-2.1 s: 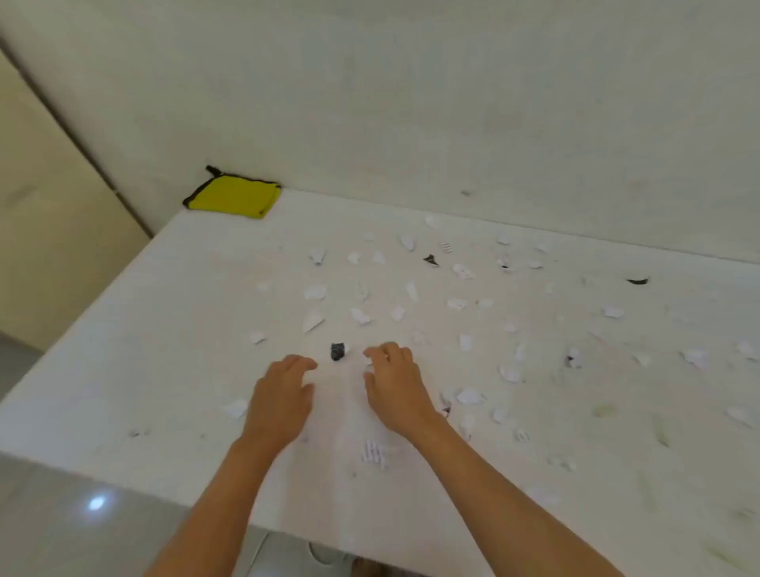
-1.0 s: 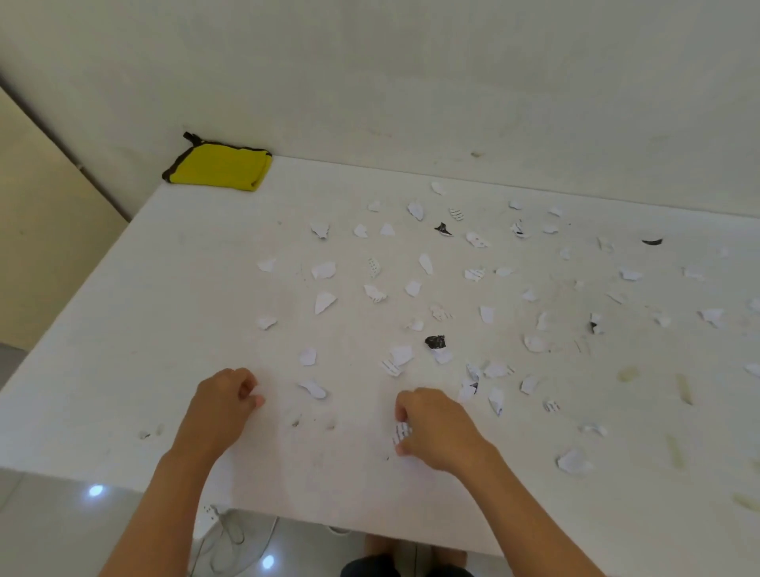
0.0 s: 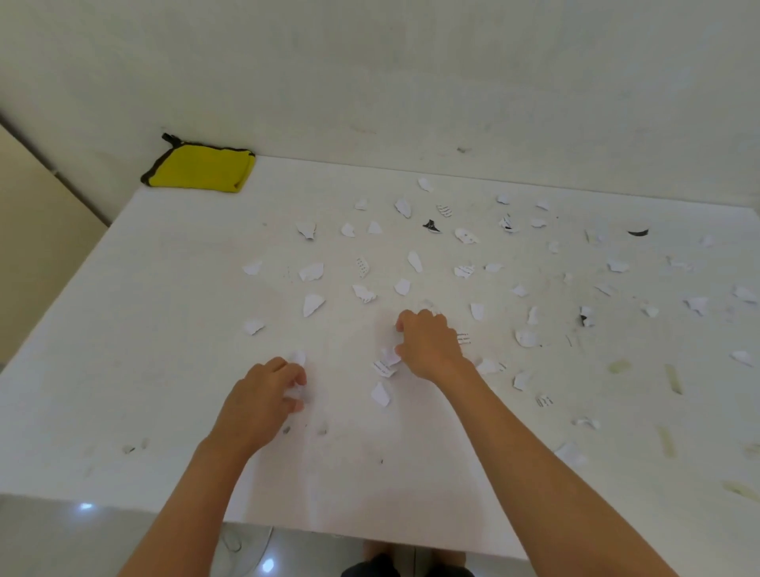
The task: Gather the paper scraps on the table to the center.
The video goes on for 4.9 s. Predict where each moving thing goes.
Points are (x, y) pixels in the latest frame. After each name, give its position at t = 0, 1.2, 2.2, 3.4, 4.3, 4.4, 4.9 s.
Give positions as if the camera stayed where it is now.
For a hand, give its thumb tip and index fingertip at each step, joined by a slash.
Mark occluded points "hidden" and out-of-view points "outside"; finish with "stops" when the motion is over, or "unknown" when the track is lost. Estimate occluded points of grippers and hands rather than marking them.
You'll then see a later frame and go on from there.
white paper scrap: (306, 231) (306, 231) (306, 231) (306, 231) (312, 236) (322, 243) (341, 255)
white paper scrap: (293, 391) (411, 378) stops
left hand: (299, 396)/(303, 381) (354, 330)/(356, 329) (337, 291)/(340, 282) (264, 266)/(257, 263) (253, 267)/(246, 271) (253, 267)/(242, 268) (246, 255)/(239, 259)
right hand: (405, 339)/(405, 323) (424, 321)/(419, 313) (421, 261)/(422, 248) (395, 291)/(393, 282) (317, 236)/(317, 237) (323, 241)/(327, 243) (342, 252)/(342, 255)

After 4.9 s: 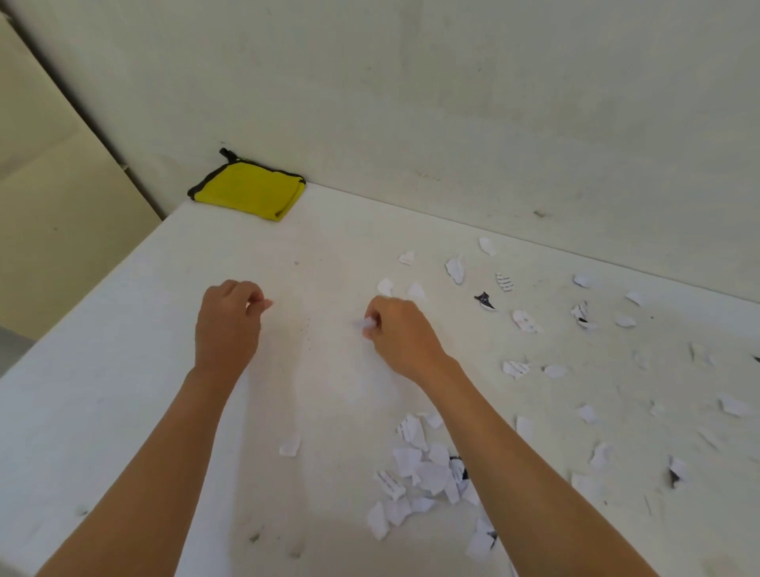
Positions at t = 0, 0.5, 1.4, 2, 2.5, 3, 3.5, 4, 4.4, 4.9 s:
black triangular paper scrap: (484, 300) (484, 300) (475, 304) (461, 299) (461, 408) (456, 446) (456, 446) (456, 446) (456, 446) hidden
white paper scrap: (368, 322) (421, 414) hidden hidden hidden hidden hidden hidden hidden hidden
white paper scrap: (386, 287) (386, 287) (386, 287) (407, 325) (429, 365) hidden hidden hidden hidden hidden
left hand: (263, 302)/(255, 305) (373, 429)/(369, 430) (412, 409)/(422, 400) (386, 279)/(371, 274) (428, 363)/(435, 356) (414, 255)/(405, 250) (411, 253)/(404, 251) (427, 297)/(423, 292) (427, 292)/(427, 294) (493, 350)/(484, 345)
right hand: (371, 320)/(370, 322) (424, 416)/(425, 403) (485, 300)/(487, 296) (458, 296)/(471, 292) (485, 395)/(476, 378) (496, 281)/(502, 280) (486, 251)/(497, 241) (449, 275)/(457, 272) (452, 280)/(467, 278) (528, 314)/(544, 308)

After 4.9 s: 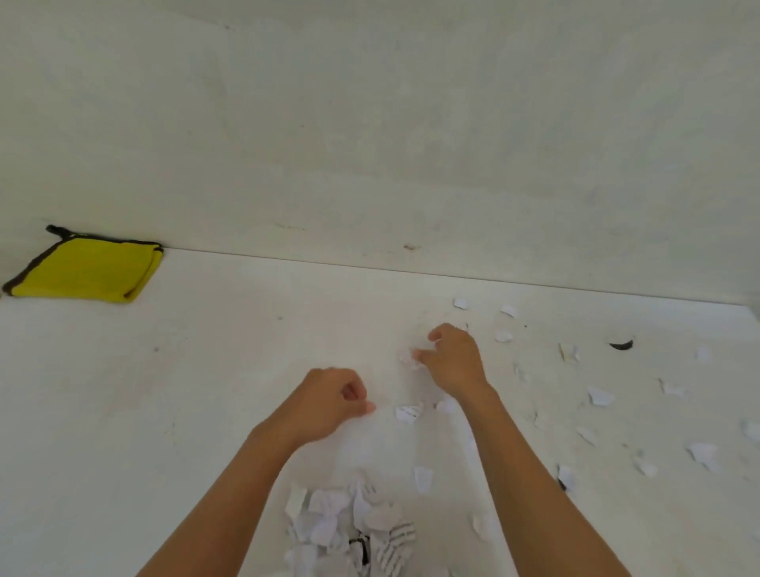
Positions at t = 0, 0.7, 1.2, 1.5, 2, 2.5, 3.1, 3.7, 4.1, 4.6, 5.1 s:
black and white paper scrap: (565, 478) (565, 478) (565, 478) (565, 478) (565, 478) (565, 478) (565, 478) (501, 520) (452, 552) hidden hidden
left hand: (376, 405)/(365, 403) (358, 465)/(359, 463) (415, 414)/(412, 418) (368, 503)/(365, 484) (439, 569)/(437, 555) outside/(445, 553) outside (432, 476)/(425, 458) (379, 516)/(385, 504) (481, 436)/(479, 418) (478, 456)/(476, 457)
right hand: (413, 351)/(429, 339) (444, 437)/(451, 420) (508, 476)/(493, 461) (469, 546)/(474, 510) outside outside outside (561, 484)/(576, 497) (470, 536)/(477, 504) (471, 555)/(477, 538) outside

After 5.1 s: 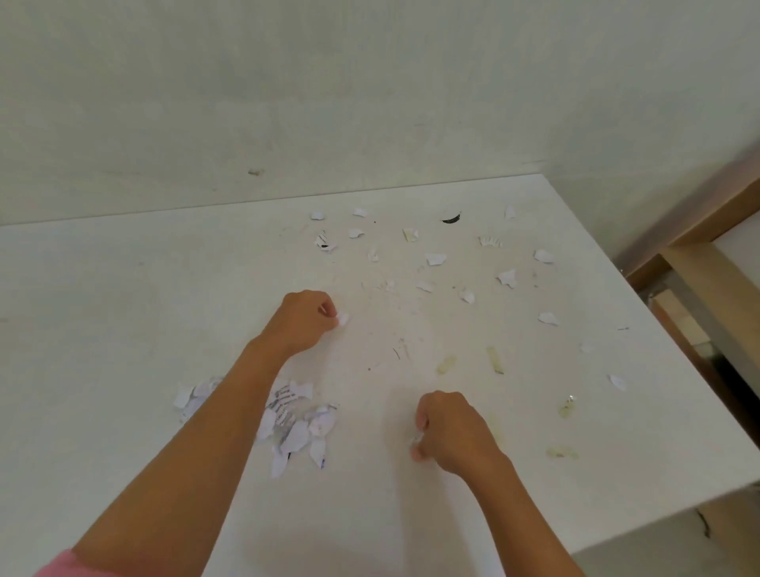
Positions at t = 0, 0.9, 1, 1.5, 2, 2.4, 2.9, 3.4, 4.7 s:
left hand: (334, 318)/(332, 318) (269, 340)/(270, 340) (296, 302)/(297, 298) (291, 312)/(288, 316) (451, 305)/(450, 299) (472, 296)/(472, 293) (405, 291)/(399, 283) (600, 338)/(594, 327) (509, 273)/(499, 265)
right hand: (416, 450)/(420, 426) (383, 327)/(391, 317) (392, 297)/(399, 284) (361, 307)/(360, 309) (538, 330)/(541, 319) (541, 314)/(546, 303) (433, 318)/(429, 308) (618, 378)/(618, 374) (543, 255)/(556, 251)

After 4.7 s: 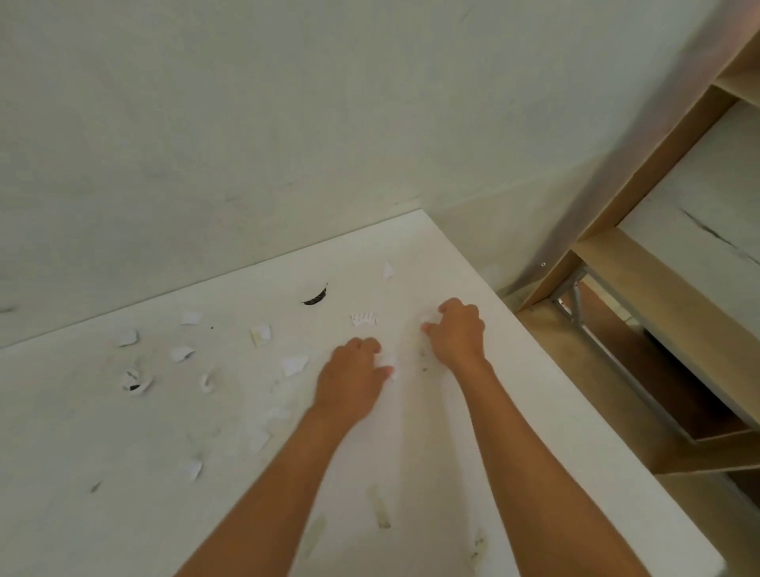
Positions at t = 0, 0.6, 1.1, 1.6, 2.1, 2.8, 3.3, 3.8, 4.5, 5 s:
white rectangular paper scrap: (433, 318) (331, 470) (331, 470) (331, 470) (331, 470) (331, 470) (331, 470) (331, 470) (331, 470) (264, 497)
crumpled printed paper scrap: (134, 382) (134, 382) (134, 382) (132, 397) (130, 414) (130, 414) hidden hidden hidden hidden
left hand: (386, 363)/(375, 349) (298, 365)/(290, 354) (355, 312)/(354, 311) (176, 352)/(166, 347) (144, 379)/(133, 381) (132, 377)/(136, 373) (141, 422)/(135, 424) (198, 460)/(196, 436) (187, 511)/(185, 488) (179, 543)/(173, 559)
right hand: (427, 321)/(444, 309) (359, 326)/(358, 317) (376, 277)/(375, 281) (256, 324)/(268, 316) (191, 349)/(194, 335) (175, 363)/(182, 343) (179, 388)/(185, 373) (289, 371)/(292, 353) (269, 445)/(272, 413) (256, 524)/(256, 505)

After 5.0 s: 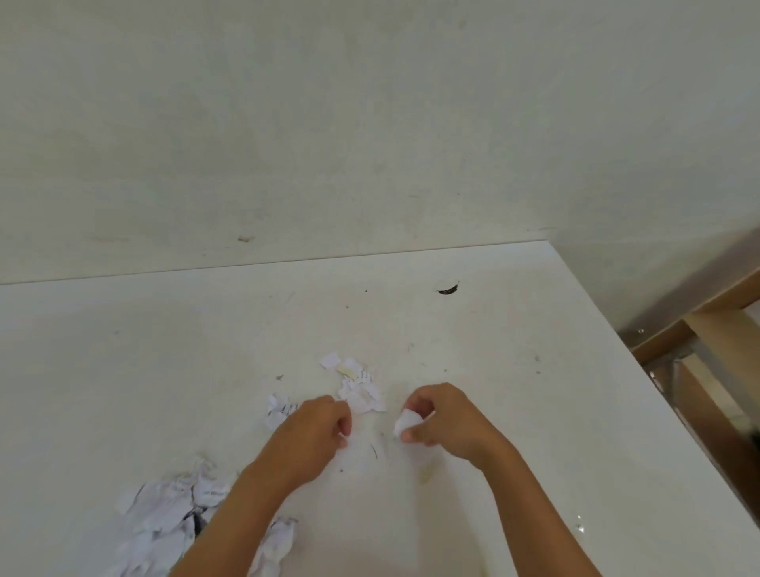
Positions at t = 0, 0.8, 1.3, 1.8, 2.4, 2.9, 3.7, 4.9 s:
white rectangular paper scrap: (407, 422) (353, 456) (353, 456) hidden hidden hidden hidden hidden
left hand: (339, 434)/(347, 438) (332, 358)/(342, 345) (307, 405)/(310, 393) (301, 405)/(299, 384) (261, 459)/(259, 444) (159, 482)/(147, 462) (169, 501)/(164, 480) outside
right hand: (402, 439)/(406, 424) (412, 381)/(422, 366) (345, 394)/(354, 372) (323, 426)/(330, 401) (337, 426)/(334, 417) (332, 430)/(342, 417) (249, 419)/(265, 397) outside/(225, 557)

